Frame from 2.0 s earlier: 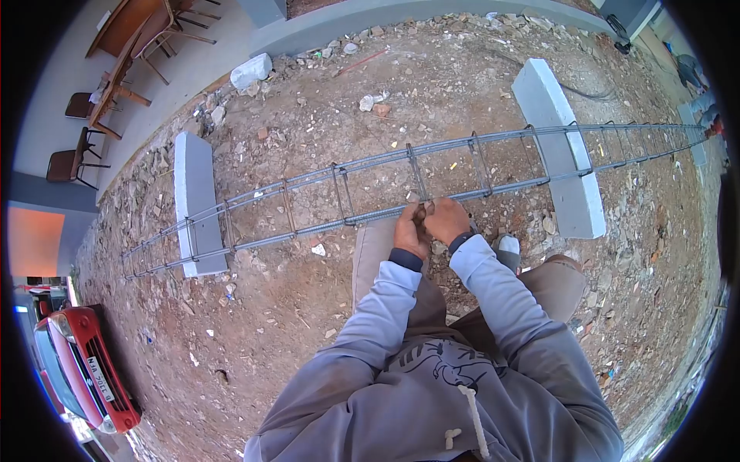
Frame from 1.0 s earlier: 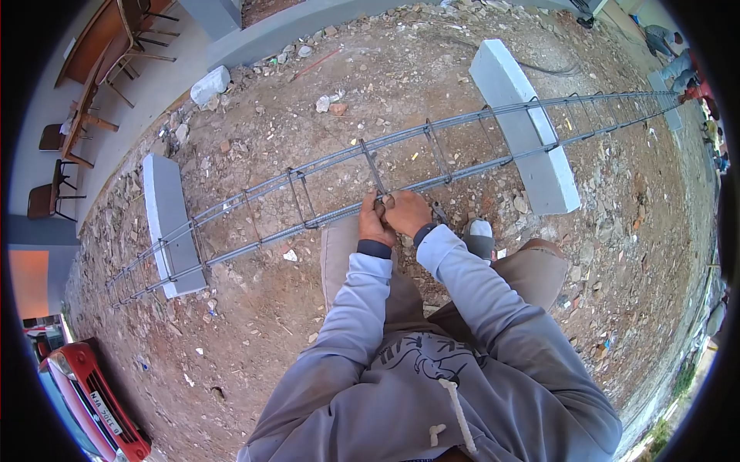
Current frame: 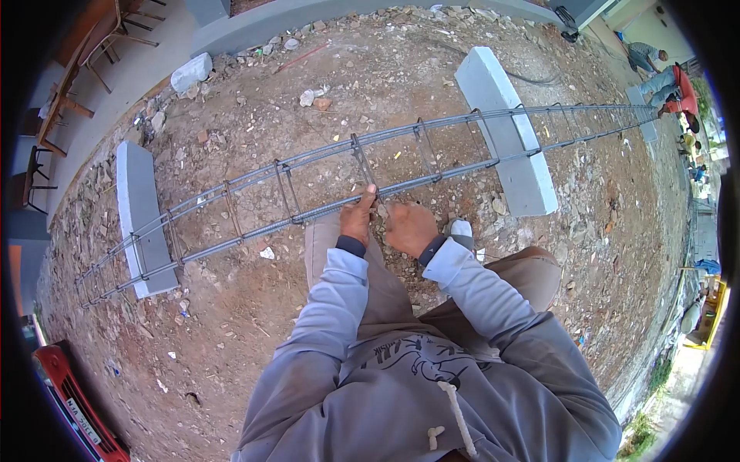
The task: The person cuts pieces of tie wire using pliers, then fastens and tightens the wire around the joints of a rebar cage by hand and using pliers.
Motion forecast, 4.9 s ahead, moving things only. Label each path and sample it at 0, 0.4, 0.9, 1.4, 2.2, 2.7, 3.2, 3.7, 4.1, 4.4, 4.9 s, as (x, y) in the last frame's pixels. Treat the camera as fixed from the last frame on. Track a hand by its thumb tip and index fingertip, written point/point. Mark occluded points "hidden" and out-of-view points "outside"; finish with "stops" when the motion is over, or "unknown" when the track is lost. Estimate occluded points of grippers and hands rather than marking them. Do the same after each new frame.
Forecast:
dark metal pliers: (426, 212) (426, 212) (426, 212) (426, 212) (426, 212) (432, 215) (434, 223) (395, 209) (384, 206) (379, 208) (383, 220)
thin tie wire strand: (380, 206) (373, 200) (379, 199) (391, 222) (383, 227) (378, 243) (382, 227) stops
left hand: (372, 188)/(374, 195) (370, 190)/(372, 191) (371, 188)/(371, 190) (373, 198)/(379, 204) (371, 196)/(378, 206) (371, 197)/(373, 208) (373, 197)/(379, 206) (376, 204)/(381, 203) stops
right hand: (390, 224)/(394, 218) (376, 192)/(381, 183) (387, 189)/(397, 183) (408, 212)/(404, 229) (426, 242)/(433, 232) (417, 247)/(434, 233) (427, 250)/(431, 249) (445, 250)/(427, 212) (443, 245)/(422, 206) (439, 240)/(421, 206) (436, 239)/(434, 209)

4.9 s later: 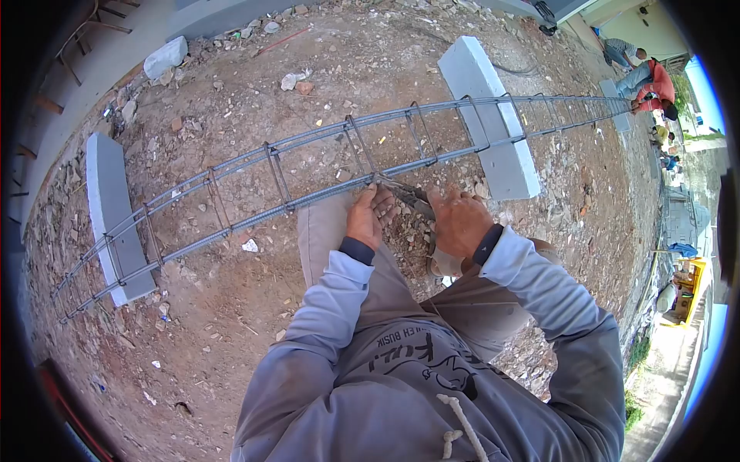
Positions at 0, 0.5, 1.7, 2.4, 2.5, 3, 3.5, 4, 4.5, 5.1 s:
dark metal pliers: (416, 200) (417, 225) (413, 224) (414, 231) (416, 230) (413, 227) (412, 232) (408, 228) (404, 232) (413, 223)
thin tie wire strand: (383, 208) (396, 202) stops
left hand: (370, 187)/(382, 189) (403, 186)/(411, 181) (402, 187)/(407, 203) (402, 189)/(409, 203) (402, 191)/(406, 206) (397, 184)/(409, 193) (400, 184)/(404, 204) (398, 190)/(405, 202) (393, 189)/(400, 204) (382, 182)/(406, 189)
right hand: (443, 221)/(439, 192) (419, 233)/(423, 231) (422, 259)/(433, 235) (418, 253)/(410, 266) (413, 262)/(429, 245) (421, 242)/(405, 260) (406, 251)/(420, 246) (398, 253)/(398, 263) (392, 257)/(397, 262) (418, 246)/(402, 258)

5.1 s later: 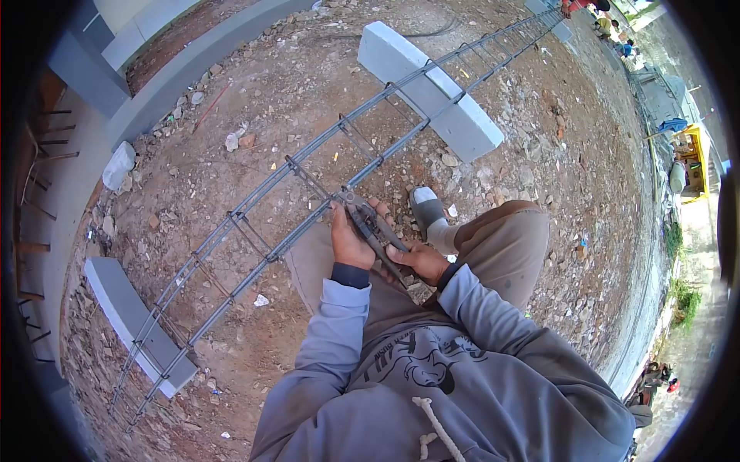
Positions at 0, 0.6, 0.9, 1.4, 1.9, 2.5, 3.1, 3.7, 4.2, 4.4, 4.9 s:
dark metal pliers: (373, 231) (382, 212) (419, 176) (469, 74) (485, 106) (479, 111) (482, 117) stops
thin tie wire strand: (351, 217) (364, 204) (399, 188) (412, 183) (417, 184) (425, 167) (408, 174) (387, 160) (383, 163) (379, 160) (384, 167)
left hand: (334, 204)/(360, 200) (353, 192)/(371, 188) (393, 174)/(405, 173) (406, 170)/(405, 171) (405, 173)/(414, 179) (416, 156)/(429, 167) (397, 166)/(395, 171) (377, 142)/(365, 147) (373, 140)/(361, 143) (366, 135)/(357, 143) (380, 168)/(380, 173)
right hand: (389, 248)/(383, 263) (400, 229)/(395, 226) (435, 194)/(428, 188) (474, 88)/(473, 79) (492, 130)/(493, 107) (489, 131)/(494, 111) (431, 173)/(418, 171) (400, 168)/(387, 163) (391, 171)/(382, 168) (387, 164)/(384, 164) (384, 158)/(386, 167)

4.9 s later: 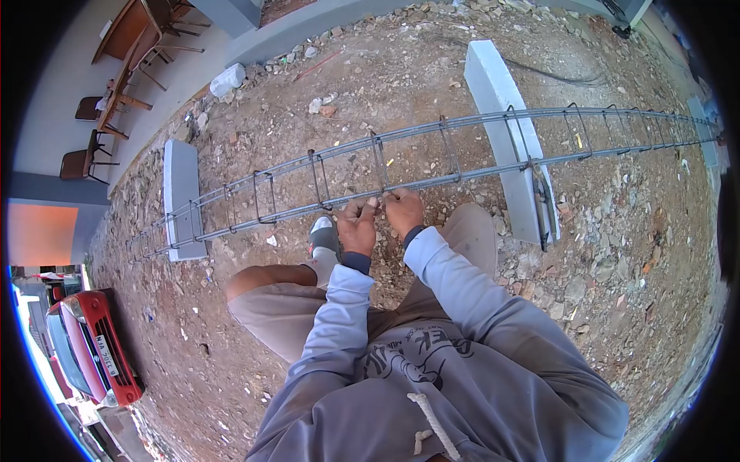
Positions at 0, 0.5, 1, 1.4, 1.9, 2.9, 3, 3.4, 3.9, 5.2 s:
dark metal pliers: (542, 202) (542, 202) (542, 202) (542, 202) (542, 202) (542, 202) (542, 202) (541, 201) (446, 239) (413, 240)
thin tie wire strand: (380, 201) (380, 199) (383, 197) (381, 197) (386, 205) (402, 202) (390, 210) (388, 212) (392, 213) (392, 204)
left hand: (371, 201)/(373, 205) (375, 195)/(379, 200) (376, 193)/(382, 194) (371, 184)/(374, 195) (379, 187)/(382, 190) (380, 192)/(394, 194) (380, 195)/(394, 194) (380, 195)/(391, 199) (383, 198)/(392, 199) (380, 193)/(413, 189)
right hand: (386, 193)/(389, 201) (381, 195)/(392, 198) (383, 191)/(393, 196) (384, 193)/(391, 197) (389, 217)/(394, 218) (430, 198)/(434, 199) (487, 190)/(495, 180) (534, 236)/(551, 219) (449, 268)/(445, 249) (421, 251)/(408, 270)

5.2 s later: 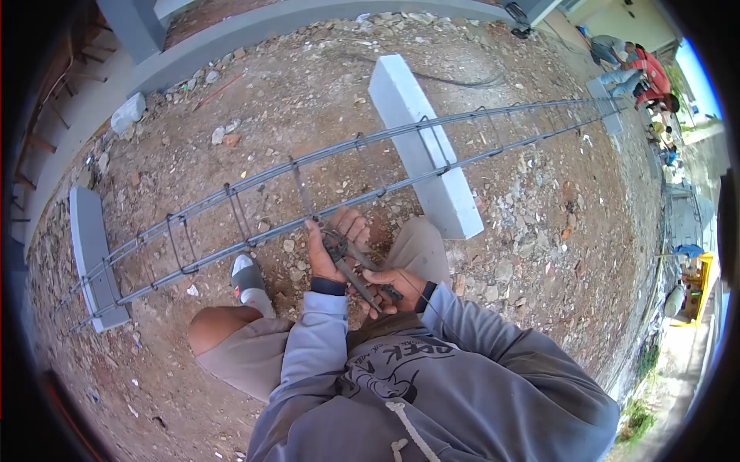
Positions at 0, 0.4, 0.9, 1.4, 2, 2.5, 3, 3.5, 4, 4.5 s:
dark metal pliers: (353, 262) (362, 260) (357, 264) (356, 253) (350, 257) (359, 247) (354, 261) (353, 255) (355, 255) (346, 261)
left hand: (311, 221)/(343, 211) (335, 218)/(340, 225) (329, 221)/(349, 224) (326, 214)/(342, 229) (322, 221)/(340, 217) (335, 216)/(344, 224) (325, 215)/(340, 230) (328, 222)/(340, 230) (331, 219)/(341, 232) (321, 218)/(341, 221)
right hand: (367, 272)/(356, 293) (375, 281)/(387, 257) (369, 269)/(360, 295) (369, 291)/(384, 264) (369, 265)/(355, 287) (376, 286)/(389, 251) (365, 287)/(372, 281) (355, 284)/(375, 257) (375, 288)/(384, 269) (356, 280)/(355, 299)

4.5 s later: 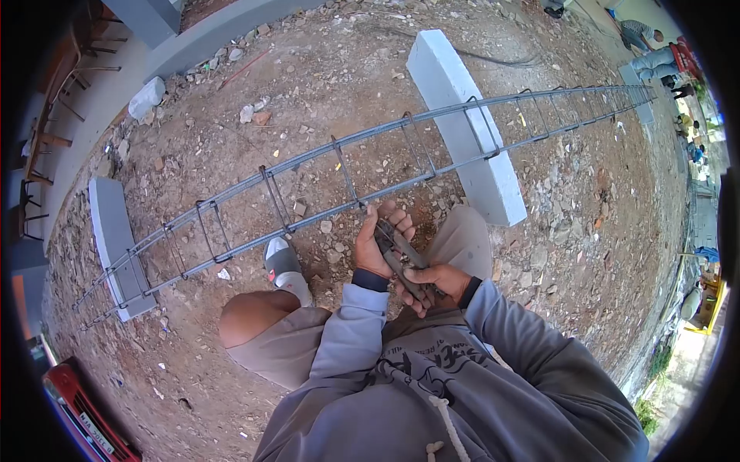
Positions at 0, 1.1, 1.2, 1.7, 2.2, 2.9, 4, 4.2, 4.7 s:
dark metal pliers: (397, 251) (410, 234) (414, 232) (483, 190) (507, 189) (511, 178) (513, 189) stops
thin tie wire strand: (375, 216) (398, 225) (401, 224) (460, 233) (465, 238) (457, 223) (431, 174) (434, 172) (434, 180)
left hand: (371, 204)/(391, 208) (402, 217)/(408, 212) (402, 214)/(409, 210) (466, 227)/(466, 233) (466, 227)/(465, 233) (452, 209)/(452, 219) (441, 160)/(428, 154) (436, 151)/(423, 151) (430, 179)/(422, 185)
right hand: (407, 272)/(405, 291) (439, 249)/(434, 240) (447, 247)/(443, 240) (502, 218)/(493, 211) (530, 200)/(520, 196) (520, 180)/(525, 169) (438, 191)/(433, 181) (439, 186)/(435, 183) (436, 179)/(438, 185)

